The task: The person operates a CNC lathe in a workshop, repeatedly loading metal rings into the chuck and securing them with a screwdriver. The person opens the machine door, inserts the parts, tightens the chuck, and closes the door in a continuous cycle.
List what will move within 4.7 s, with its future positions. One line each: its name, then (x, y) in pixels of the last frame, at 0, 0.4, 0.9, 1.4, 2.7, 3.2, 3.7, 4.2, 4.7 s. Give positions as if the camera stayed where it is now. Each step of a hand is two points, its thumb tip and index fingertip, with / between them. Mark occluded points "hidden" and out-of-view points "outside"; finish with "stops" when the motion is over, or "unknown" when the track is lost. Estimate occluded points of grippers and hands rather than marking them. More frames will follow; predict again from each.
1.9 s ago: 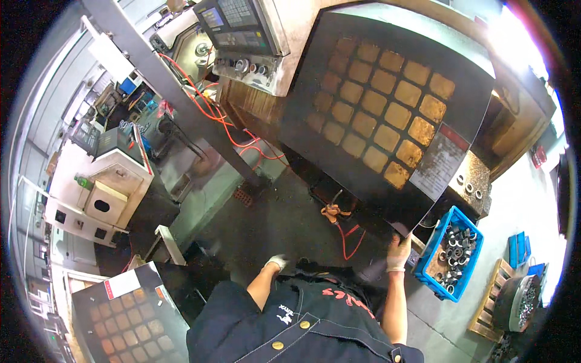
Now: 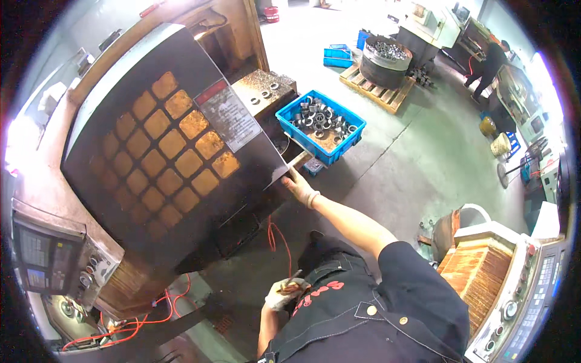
dark sliding lathe door with amber grid window: (168, 154) (150, 167) (84, 188) stops
orange screwdriver-like air gun with red hose: (290, 286) (266, 251) (240, 186) (221, 206) (192, 215) (183, 199) (176, 205) (169, 202) (163, 198)
small metal ring: hidden hidden hidden (301, 107) (217, 199) (198, 185) (158, 154) (153, 155) (152, 155)
left hand: (300, 292)/(304, 283) (282, 253)/(275, 246) (251, 190)/(243, 184) (228, 210)/(216, 207) (199, 223)/(195, 219) (189, 203)/(184, 201) (183, 205)/(182, 205) (176, 207)/(171, 207) (172, 201)/(167, 201)
right hand: (282, 180)/(281, 167) (263, 204)/(265, 185) (304, 109)/(302, 104) (301, 108)/(303, 106) (221, 198)/(217, 202) (199, 185)/(198, 191) (153, 156)/(154, 157) (146, 161)/(153, 154) (148, 162)/(151, 159)

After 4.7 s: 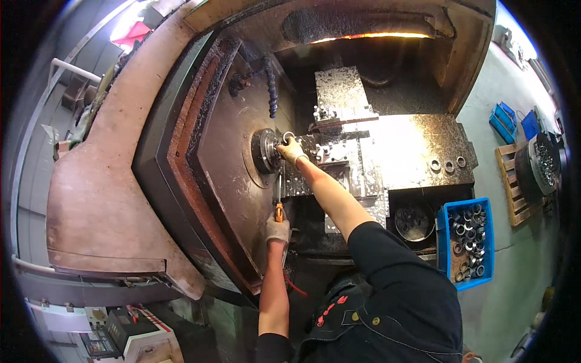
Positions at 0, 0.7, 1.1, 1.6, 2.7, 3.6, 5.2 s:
orange screwdriver-like air gun with red hose: (279, 210) (287, 208) (290, 215) (289, 226) (289, 199) (297, 183) (228, 335)
small metal ring: (289, 137) (291, 157) (296, 150) (292, 159) hidden hidden hidden
left hand: (286, 219)/(281, 211) (288, 222)/(284, 214) (291, 226)/(287, 219) (292, 237)/(289, 228) (291, 212)/(288, 206) (297, 195)/(295, 191) (225, 326)/(217, 318)
right hand: (280, 145)/(286, 139) (287, 142)/(283, 147) (291, 143)/(290, 145) (291, 152)/(290, 153) (293, 182)/(292, 181) (298, 180)/(292, 181) (284, 142)/(287, 141)

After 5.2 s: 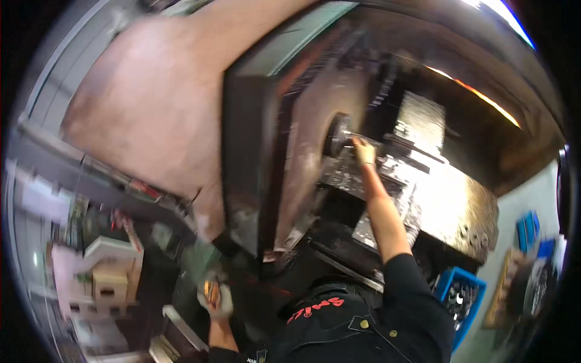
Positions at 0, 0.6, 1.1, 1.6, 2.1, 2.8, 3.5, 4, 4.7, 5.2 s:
dark sliding lathe door with amber grid window: (247, 154) (247, 154) (247, 154) (247, 154) (206, 208) (230, 231) (313, 275) hidden hidden hidden
orange screwdriver-like air gun with red hose: (212, 290) (188, 228) (179, 231) (184, 222) (204, 230) (247, 287) outside outside outside (254, 355)
small metal ring: hidden hidden hidden hidden hidden hidden outside outside outside (220, 349)
left hand: (215, 281)/(210, 269) (189, 224)/(182, 211) (181, 224)/(174, 209) (190, 219)/(182, 207) (203, 227)/(198, 214) (251, 296)/(256, 284) outside outside outside (258, 356)/(258, 357)
right hand: (352, 137)/(354, 138) (353, 138)/(353, 138) (352, 138)/(353, 138) (353, 159)/(358, 151) (264, 281)/(268, 265) (280, 290)/(286, 275) outside outside outside (214, 350)/(217, 350)

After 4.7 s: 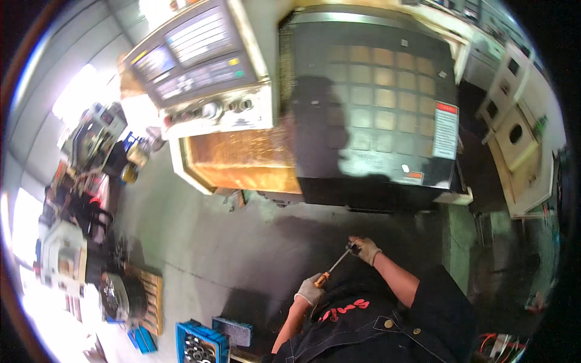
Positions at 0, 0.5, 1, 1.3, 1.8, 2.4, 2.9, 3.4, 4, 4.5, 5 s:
grey sliding lathe door with grid window and white label: (377, 104) (377, 104) (377, 104) (387, 101) (374, 95) (317, 83) (306, 54) stops
orange screwdriver-like air gun with red hose: (323, 278) (368, 264) (383, 243) (379, 236) (347, 236) (335, 238) (346, 195) (348, 162) (329, 158) (331, 155) (320, 121)
small metal ring: (353, 247) (408, 233) (444, 187) (438, 167) (427, 165) (361, 166) (347, 153) (357, 87) (350, 108) (342, 131) (336, 104)
small metal ring: hidden hidden hidden hidden hidden hidden (331, 89) (350, 83) (344, 105) (348, 123) (341, 103)
left hand: (324, 289)/(326, 276) (364, 272)/(364, 263) (381, 252)/(384, 244) (379, 242)/(384, 236) (353, 240)/(353, 232) (341, 236)/(340, 225) (348, 198)/(348, 189) (352, 171)/(348, 160) (331, 164)/(323, 161) (334, 162)/(327, 159) (322, 133)/(318, 133)
right hand: (353, 237)/(353, 240) (411, 224)/(408, 227) (450, 190)/(446, 183) (438, 167)/(433, 166) (429, 163)/(419, 163) (360, 169)/(355, 168) (347, 148)/(340, 154) (347, 83)/(356, 86) (337, 110)/(333, 115) (337, 124)/(335, 127) (334, 102)/(334, 104)

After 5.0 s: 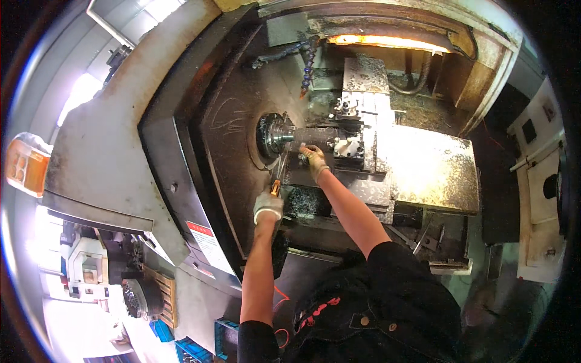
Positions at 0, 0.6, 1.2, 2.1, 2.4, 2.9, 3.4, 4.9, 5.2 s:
grey sliding lathe door with grid window and white label: (177, 172) (177, 172) (177, 172) (177, 172) (177, 172) (177, 172) (196, 215) (305, 226) (305, 226)
orange screwdriver-like air gun with red hose: (276, 185) (263, 290) (201, 320) (160, 271) (159, 269) (171, 255) (201, 277) (292, 348) (285, 359)
small metal ring: (304, 150) (305, 133) (297, 136) (301, 134) (297, 135) (299, 129) (299, 129) hidden hidden
small metal ring: (303, 160) hidden hidden hidden hidden hidden hidden (378, 335) (339, 329)
left hand: (276, 204)/(274, 201) (269, 292)/(268, 285) (212, 306)/(210, 296) (158, 260)/(146, 242) (149, 262)/(142, 249) (171, 259)/(162, 247) (209, 281)/(201, 273) (297, 354)/(294, 350) outside/(289, 361)
right hand: (302, 148)/(304, 147) (297, 137)/(301, 134) (298, 135)/(304, 125) (295, 140)/(304, 128) (289, 143)/(296, 128) (267, 260)/(262, 243) (255, 277)/(261, 261) (384, 315)/(385, 310) (346, 314)/(344, 308)

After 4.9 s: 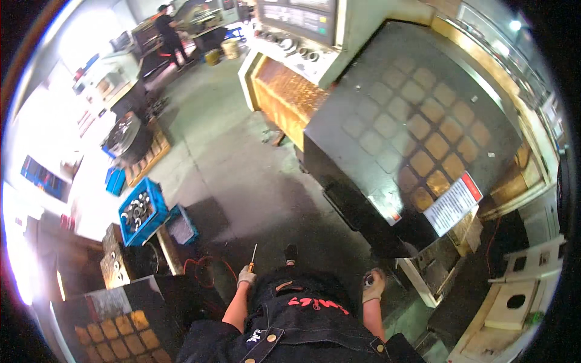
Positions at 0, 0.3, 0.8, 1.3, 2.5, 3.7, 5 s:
dark sliding lathe door with amber grid window: (113, 331) (113, 331) (113, 331) (113, 331) (134, 357) (128, 346) (115, 336)
orange screwdriver-like air gun with red hose: (251, 265) (235, 272) (222, 259) (215, 273) (291, 276) (295, 283) (288, 281)
small metal ring: (370, 279) (347, 249) (276, 213) (202, 204) hidden hidden hidden
left hand: (251, 274)/(250, 269) (238, 281)/(236, 277) (224, 266)/(223, 263) (220, 277)/(218, 275) (291, 271)/(293, 275) (289, 277)/(291, 282) (287, 274)/(288, 281)
right hand: (375, 270)/(377, 268) (346, 249)/(348, 243) (277, 202)/(275, 206) (199, 196)/(199, 200) (138, 275)/(142, 285) (134, 247)/(133, 254) (136, 256)/(144, 259)

